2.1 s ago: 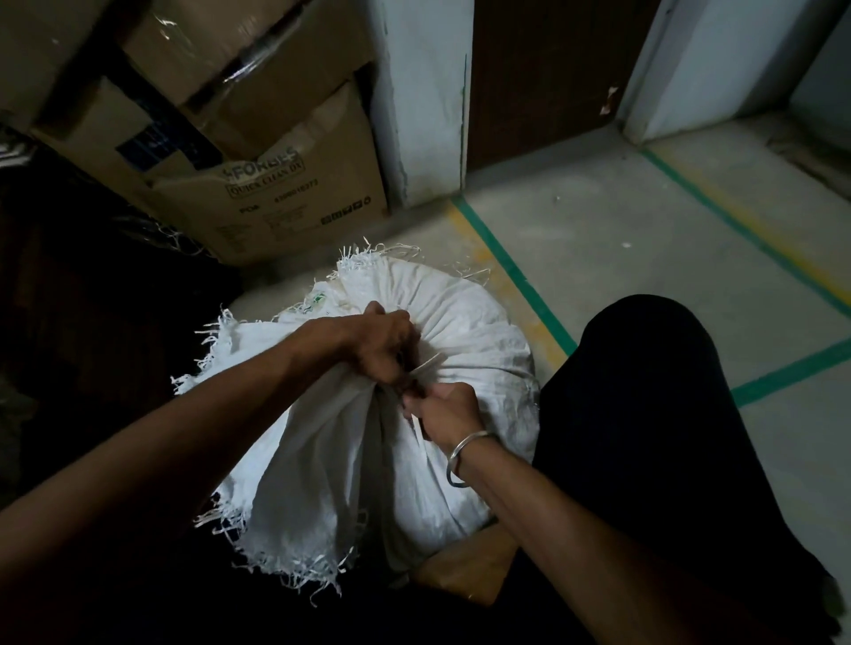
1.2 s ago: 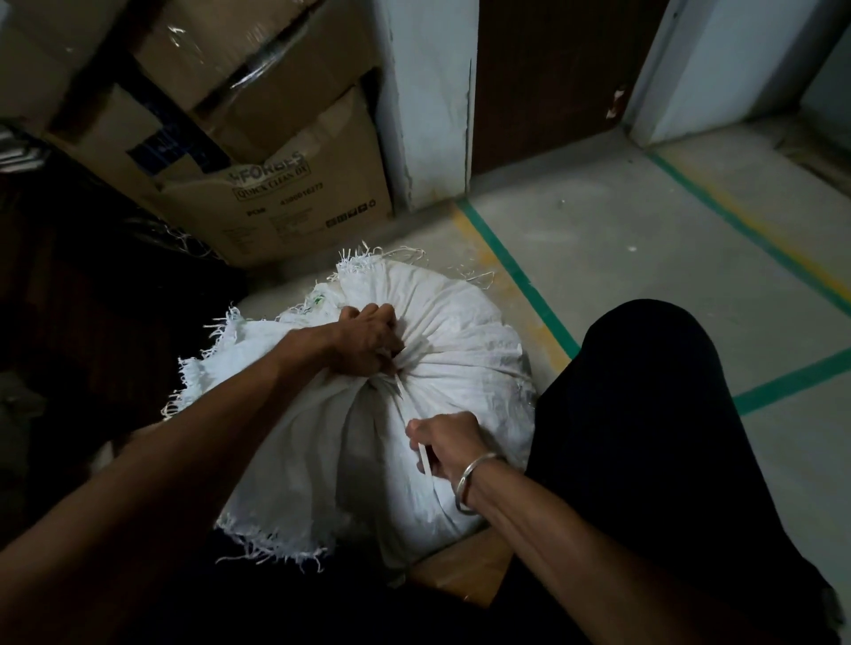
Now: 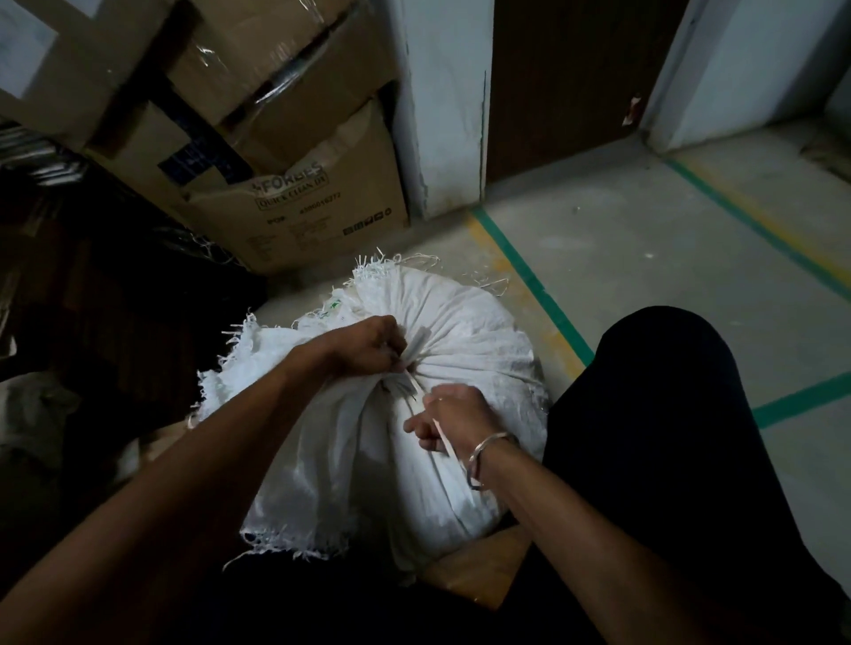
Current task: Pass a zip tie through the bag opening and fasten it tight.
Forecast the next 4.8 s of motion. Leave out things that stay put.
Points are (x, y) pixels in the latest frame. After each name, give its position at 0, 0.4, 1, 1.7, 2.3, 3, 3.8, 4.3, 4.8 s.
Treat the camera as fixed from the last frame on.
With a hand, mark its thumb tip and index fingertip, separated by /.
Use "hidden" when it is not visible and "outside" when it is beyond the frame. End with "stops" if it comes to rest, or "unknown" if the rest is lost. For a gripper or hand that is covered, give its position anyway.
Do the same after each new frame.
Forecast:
white woven sack: (403, 415) (401, 415) (389, 416) (389, 412) (388, 401) (382, 398) stops
white zip tie: (419, 390) (414, 384) (411, 380) (399, 358) (400, 339) (406, 353) (393, 355) stops
left hand: (404, 370)/(395, 367) (390, 360)/(382, 367) (389, 359)/(380, 360) (364, 382)/(356, 378) (383, 355)/(392, 345) (379, 361)/(382, 338) (381, 350)/(380, 341) stops
right hand: (425, 404)/(419, 399) (409, 401)/(397, 385) (438, 397)/(410, 388) (414, 301)/(404, 317) (423, 311)/(422, 314) (428, 356)/(433, 365) (418, 366)/(422, 375) (414, 366)/(419, 379) (410, 370)/(413, 381)

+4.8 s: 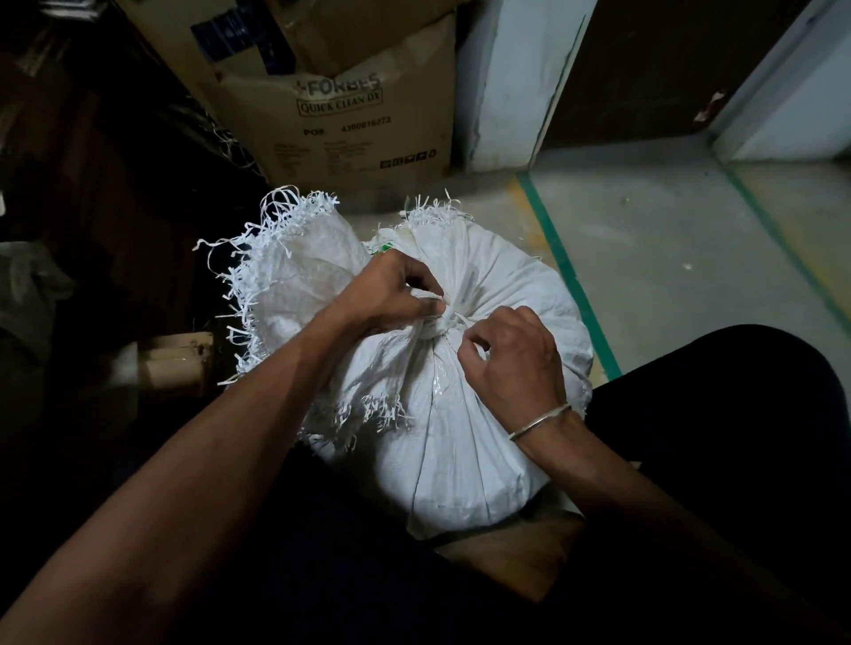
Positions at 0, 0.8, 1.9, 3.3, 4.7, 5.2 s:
white zip tie: (456, 317) (449, 342) (441, 339) (444, 354) (441, 338) (436, 336)
left hand: (437, 307)/(439, 299) (435, 334)/(440, 323) (432, 330)/(427, 327) (434, 360)/(428, 345) (432, 343)/(431, 339) (432, 344)/(418, 352)
right hand: (476, 338)/(476, 351) (466, 351)/(463, 359) (450, 348)/(479, 338) (454, 370)/(482, 352) (459, 342)/(466, 339) (446, 352)/(467, 333)

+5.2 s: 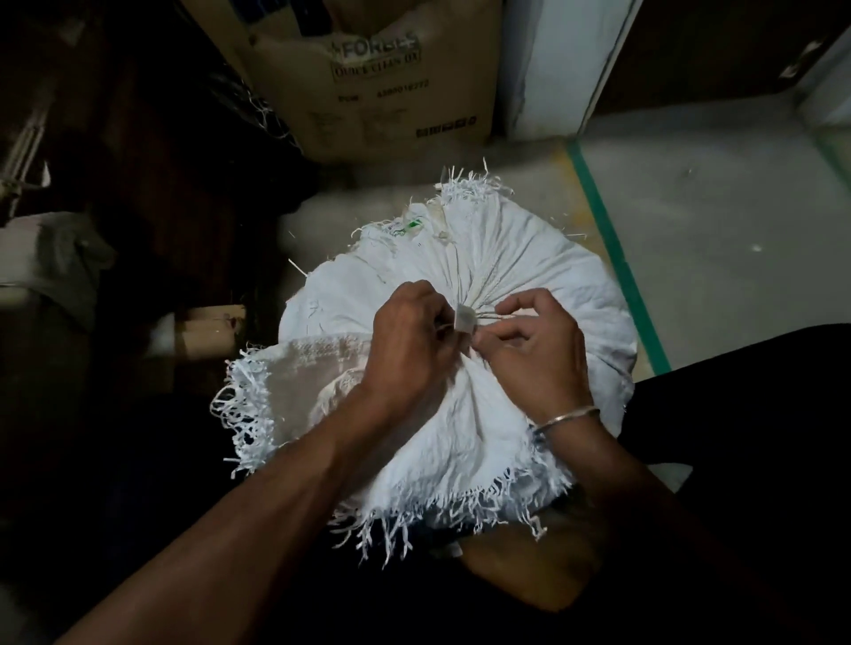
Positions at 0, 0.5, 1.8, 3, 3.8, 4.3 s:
white woven sack: (452, 356) (457, 364) (456, 344) (459, 341) stops
white zip tie: (465, 319) (474, 340) (471, 307) (470, 289) (475, 303) (487, 312)
left hand: (461, 328)/(445, 335) (450, 335)/(452, 340) (461, 312)/(467, 290) (453, 297)/(454, 281) (465, 306)/(468, 294) (469, 342)/(476, 330)
right hand: (475, 337)/(500, 318) (492, 347)/(522, 328) (501, 316)/(506, 322) (514, 312)/(509, 314) (489, 347)/(484, 354) (479, 276)/(472, 303)

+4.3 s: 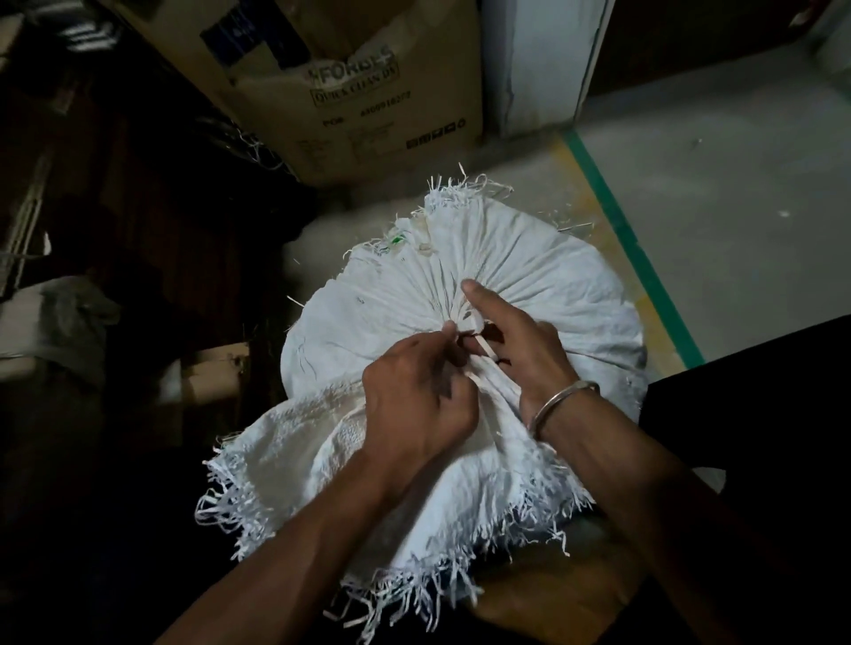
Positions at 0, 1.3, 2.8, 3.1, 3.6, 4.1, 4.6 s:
white zip tie: (475, 332) (473, 322) (449, 296) (451, 298) (448, 299) (450, 304) (468, 317)
left hand: (458, 368)/(465, 354) (453, 329)/(438, 321) (395, 288)/(399, 284) (412, 285)/(413, 284) (387, 283)/(393, 287) (397, 270)/(388, 268) (373, 283)/(376, 250)
right hand: (461, 297)/(461, 322) (472, 342)/(473, 351) (450, 306)/(465, 301) (452, 312)/(467, 306) (450, 311)/(459, 301) (451, 322)/(463, 307) (473, 344)/(492, 301)

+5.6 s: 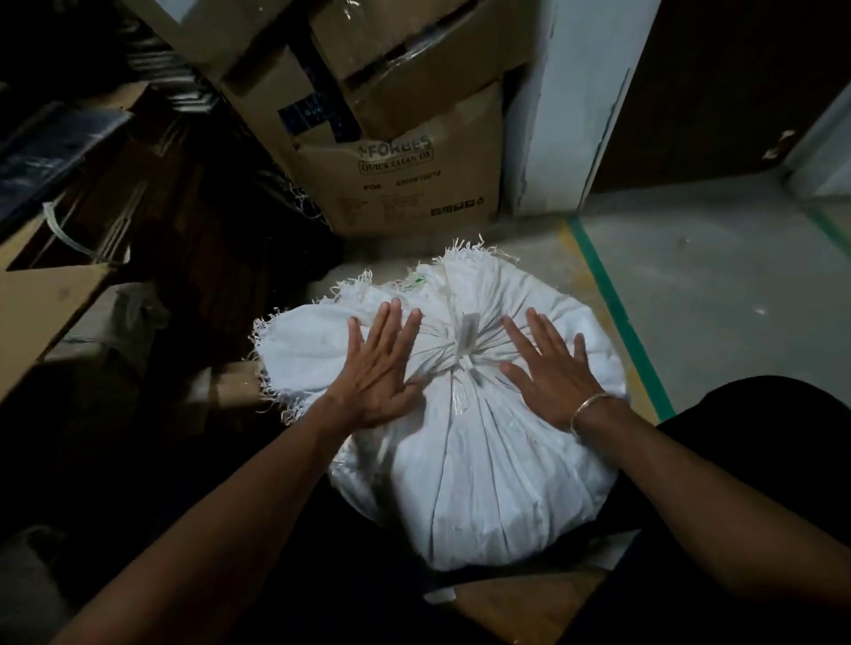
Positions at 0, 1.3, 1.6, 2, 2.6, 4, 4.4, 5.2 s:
white woven sack: (463, 402) (460, 390) (463, 394) (465, 400) (461, 404) outside outside outside
white zip tie: (463, 356) (463, 356) (463, 356) (463, 356) (464, 345) outside outside outside
left hand: (429, 376)/(416, 313) (408, 293)/(397, 319) (414, 348)/(347, 314) (422, 361)/(376, 324) (387, 405)/(364, 404) (782, 27)/(797, 5) outside outside
right hand: (505, 358)/(509, 315) (506, 366)/(509, 321) (532, 340)/(534, 311) (530, 342)/(561, 306) (569, 375)/(582, 332) outside outside outside

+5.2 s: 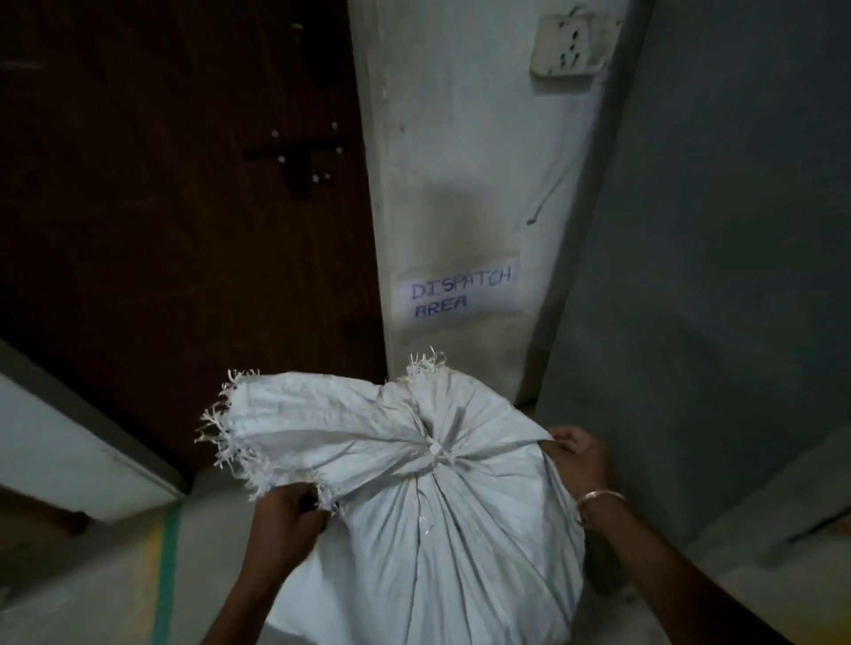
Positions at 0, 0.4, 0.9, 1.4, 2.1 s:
white woven sack: (425, 505) (480, 476) (477, 485) (480, 476) (478, 478)
white zip tie: (437, 451) (487, 426) (483, 464) (490, 464) (490, 464)
left hand: (324, 526)/(322, 524) (400, 484)/(396, 485) (420, 506)/(425, 510) (457, 408)/(444, 395) (455, 470)/(422, 457)
right hand: (540, 448)/(545, 442) (561, 422)/(564, 416) (541, 457)/(543, 450) (540, 457)/(543, 451) (530, 447)/(541, 435)

